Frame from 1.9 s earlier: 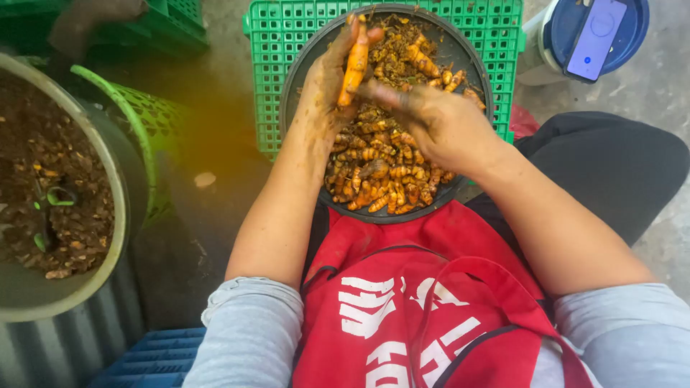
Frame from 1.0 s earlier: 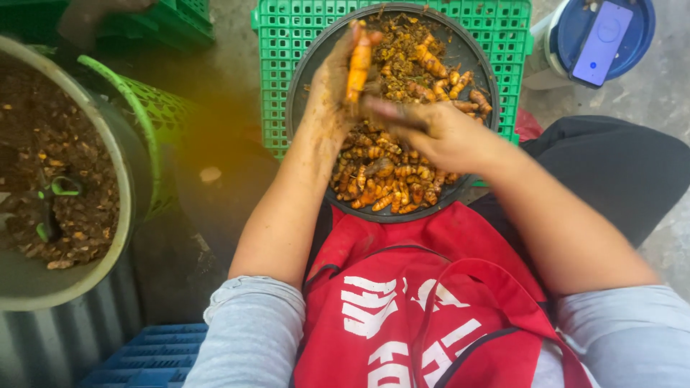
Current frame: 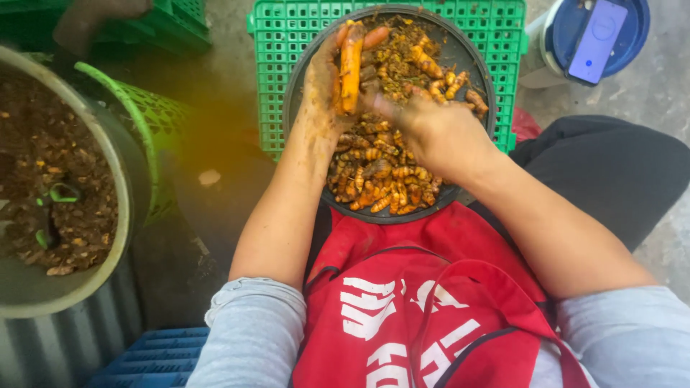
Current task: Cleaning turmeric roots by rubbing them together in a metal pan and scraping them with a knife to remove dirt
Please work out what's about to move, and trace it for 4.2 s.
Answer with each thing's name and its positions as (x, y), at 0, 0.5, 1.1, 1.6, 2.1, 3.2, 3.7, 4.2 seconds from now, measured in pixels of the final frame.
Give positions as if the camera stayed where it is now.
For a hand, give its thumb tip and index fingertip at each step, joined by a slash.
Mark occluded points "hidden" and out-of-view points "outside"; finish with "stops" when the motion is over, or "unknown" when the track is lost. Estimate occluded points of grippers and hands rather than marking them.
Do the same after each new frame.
long orange turmeric root: (350, 68) (352, 64) (374, 98) (376, 102) (372, 107) (371, 112) stops
small knife: (376, 106) (371, 126) (416, 59) (387, 72) (420, 56) (384, 90) (392, 76) (390, 65)
left hand: (347, 27)/(358, 38) (344, 22)/(367, 20) (361, 69)/(395, 93) (366, 76)/(368, 111) (373, 81)/(388, 106) (362, 85)/(385, 80) (367, 83)/(387, 108) (364, 85)/(386, 109)
right hand: (408, 126)/(369, 99) (408, 143)/(360, 117) (418, 77)/(413, 27) (400, 97)/(387, 49) (416, 70)/(411, 24) (392, 104)/(390, 51) (401, 94)/(392, 53) (402, 86)/(390, 51)

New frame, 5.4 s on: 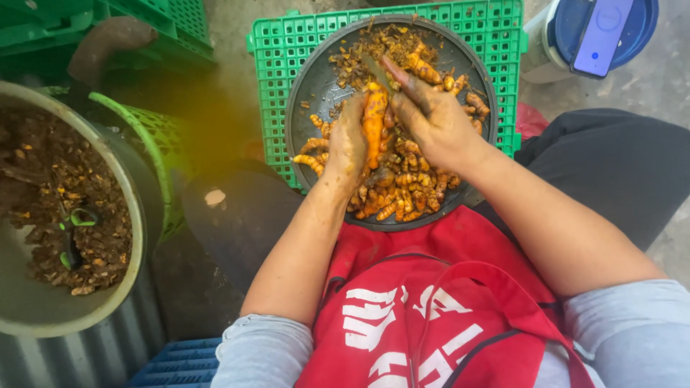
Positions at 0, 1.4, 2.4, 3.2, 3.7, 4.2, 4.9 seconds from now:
long orange turmeric root: (374, 122) (383, 124) (376, 100) (381, 117) (379, 121) stops
small knife: (384, 79) (393, 107) (418, 89) (390, 92) (395, 115) (392, 107) (392, 113)
left hand: (361, 93)/(384, 119) (380, 107)/(397, 98) (384, 122)/(389, 108) (389, 148)/(394, 107) (384, 152)/(401, 110) (387, 155)/(399, 132) (384, 150)/(402, 116)
right hand: (395, 98)/(386, 60) (410, 117)/(399, 65) (418, 99)/(422, 33) (405, 108)/(394, 59) (396, 127)/(397, 58) (405, 118)/(393, 72) (401, 121)/(395, 61)

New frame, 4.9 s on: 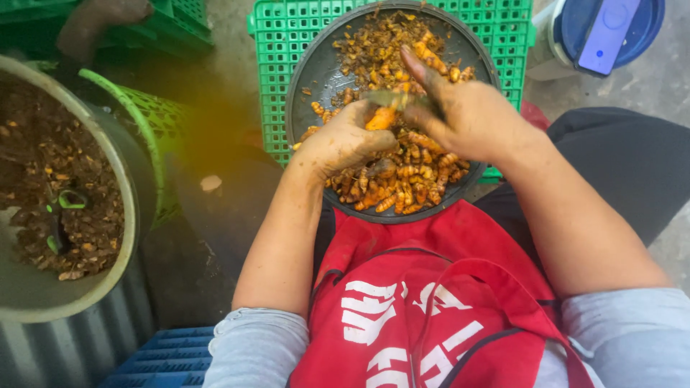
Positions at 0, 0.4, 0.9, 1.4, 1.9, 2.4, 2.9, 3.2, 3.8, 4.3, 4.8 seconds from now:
long orange turmeric root: (385, 114) (383, 113) (381, 97) (387, 87) (383, 84) (388, 79) (381, 75) (384, 80) (386, 71) (387, 71) (394, 74)
small knife: (399, 102) (394, 101) (390, 74) (399, 54) (393, 68) (397, 64) (390, 84) (404, 55) (395, 79) (393, 80) (412, 42)
left hand: (389, 140)/(408, 106) (389, 139)/(397, 123) (393, 127)/(386, 78) (403, 123)/(398, 67) (393, 115)/(380, 63) (399, 113)/(380, 60) (392, 112)/(388, 60) (393, 114)/(388, 66) (399, 108)/(389, 73) (396, 110)/(383, 53) (398, 117)/(388, 56)
right hand: (407, 111)/(404, 48) (401, 113)/(401, 50) (403, 90)/(398, 41) (411, 75)/(408, 27) (404, 85)/(409, 28) (409, 80)/(419, 23) (402, 94)/(413, 28) (413, 78)/(428, 11) (397, 84)/(427, 15) (408, 93)/(421, 27) (424, 64)/(418, 25)

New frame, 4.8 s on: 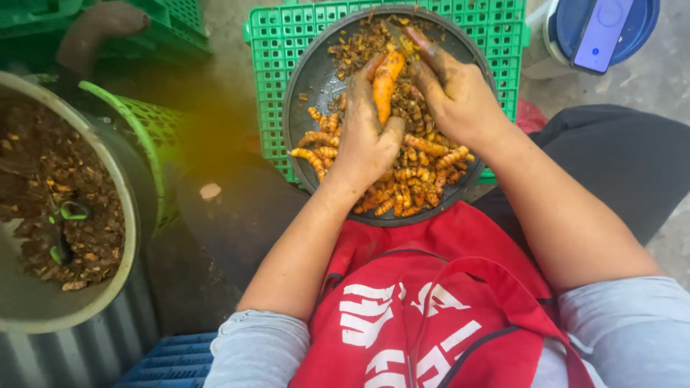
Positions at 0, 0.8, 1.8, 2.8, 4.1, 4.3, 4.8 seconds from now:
small knife: (403, 46) (404, 46) (386, 75) (394, 67) (405, 63) (406, 62) (387, 84)
left hand: (393, 121)/(381, 61) (390, 121)/(383, 55) (380, 109)/(370, 64) (372, 120)/(377, 73) (355, 121)/(397, 92) (357, 121)/(407, 82) (377, 114)/(382, 57)
right hand: (416, 68)/(409, 30) (417, 70)/(412, 31) (397, 89)/(401, 42) (407, 81)/(415, 24) (419, 86)/(412, 40) (421, 82)/(410, 39) (406, 101)/(403, 55)

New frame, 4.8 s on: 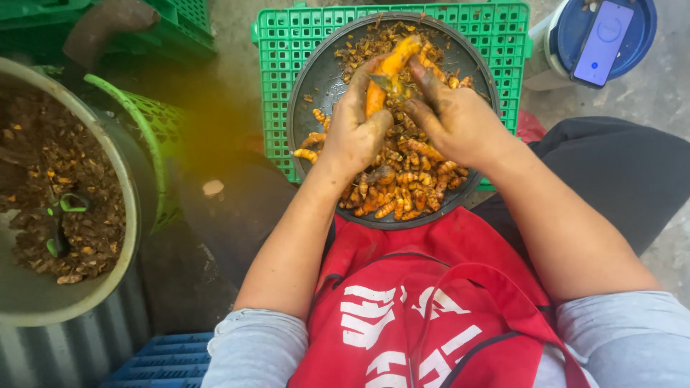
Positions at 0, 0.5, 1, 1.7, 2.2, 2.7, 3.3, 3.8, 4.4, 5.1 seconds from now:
small knife: (394, 88) (408, 69) (395, 87) (422, 59) (397, 88) (404, 75) (412, 77) (394, 91) (430, 46) (412, 98)
left hand: (383, 117)/(389, 61) (386, 115)/(380, 72) (380, 112)/(376, 74) (393, 91)/(384, 69) (389, 95)/(377, 65) (389, 93)/(383, 59) (395, 96)/(384, 66) (384, 98)/(382, 49) (392, 100)/(386, 62) (381, 69)/(378, 64)
right hand: (411, 106)/(410, 61) (416, 88)/(425, 73) (405, 103)/(421, 106) (433, 80)/(436, 85) (411, 102)/(419, 112) (412, 89)/(427, 95) (412, 83)/(421, 94) (407, 107)/(423, 114) (438, 64)/(442, 69) (402, 119)/(403, 118)

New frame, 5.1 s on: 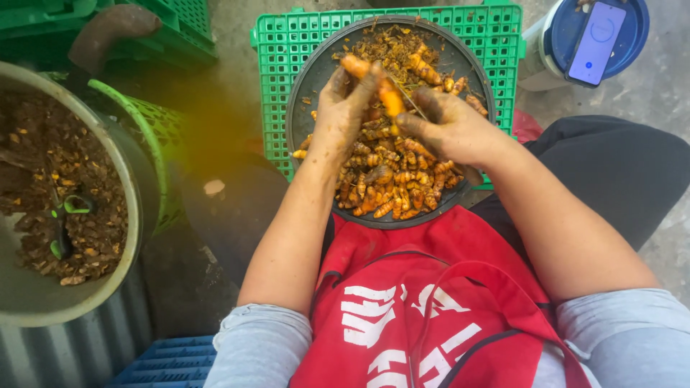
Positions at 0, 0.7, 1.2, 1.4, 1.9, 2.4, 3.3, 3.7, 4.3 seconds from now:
long orange turmeric root: (381, 87) (375, 97) (372, 95) (367, 95) (369, 100) (370, 97) (363, 95) (365, 102) (358, 93)
small knife: (408, 98) (389, 96) (393, 91) (391, 101) (385, 100) (378, 97) (379, 112) (386, 90) (376, 125)
left hand: (376, 70)/(374, 65) (368, 73)/(380, 79) (358, 68)/(372, 59) (360, 67)/(375, 87) (362, 74)/(384, 73) (366, 72)/(380, 58) (343, 65)/(378, 75) (360, 70)/(385, 68) (352, 71)/(358, 71)
right hand: (398, 119)/(400, 118) (401, 108)/(428, 114) (411, 100)/(422, 114) (405, 113)/(416, 121) (394, 108)/(417, 120) (390, 109)/(414, 116) (389, 118)/(410, 130) (394, 97)/(413, 111) (384, 129)/(392, 145)

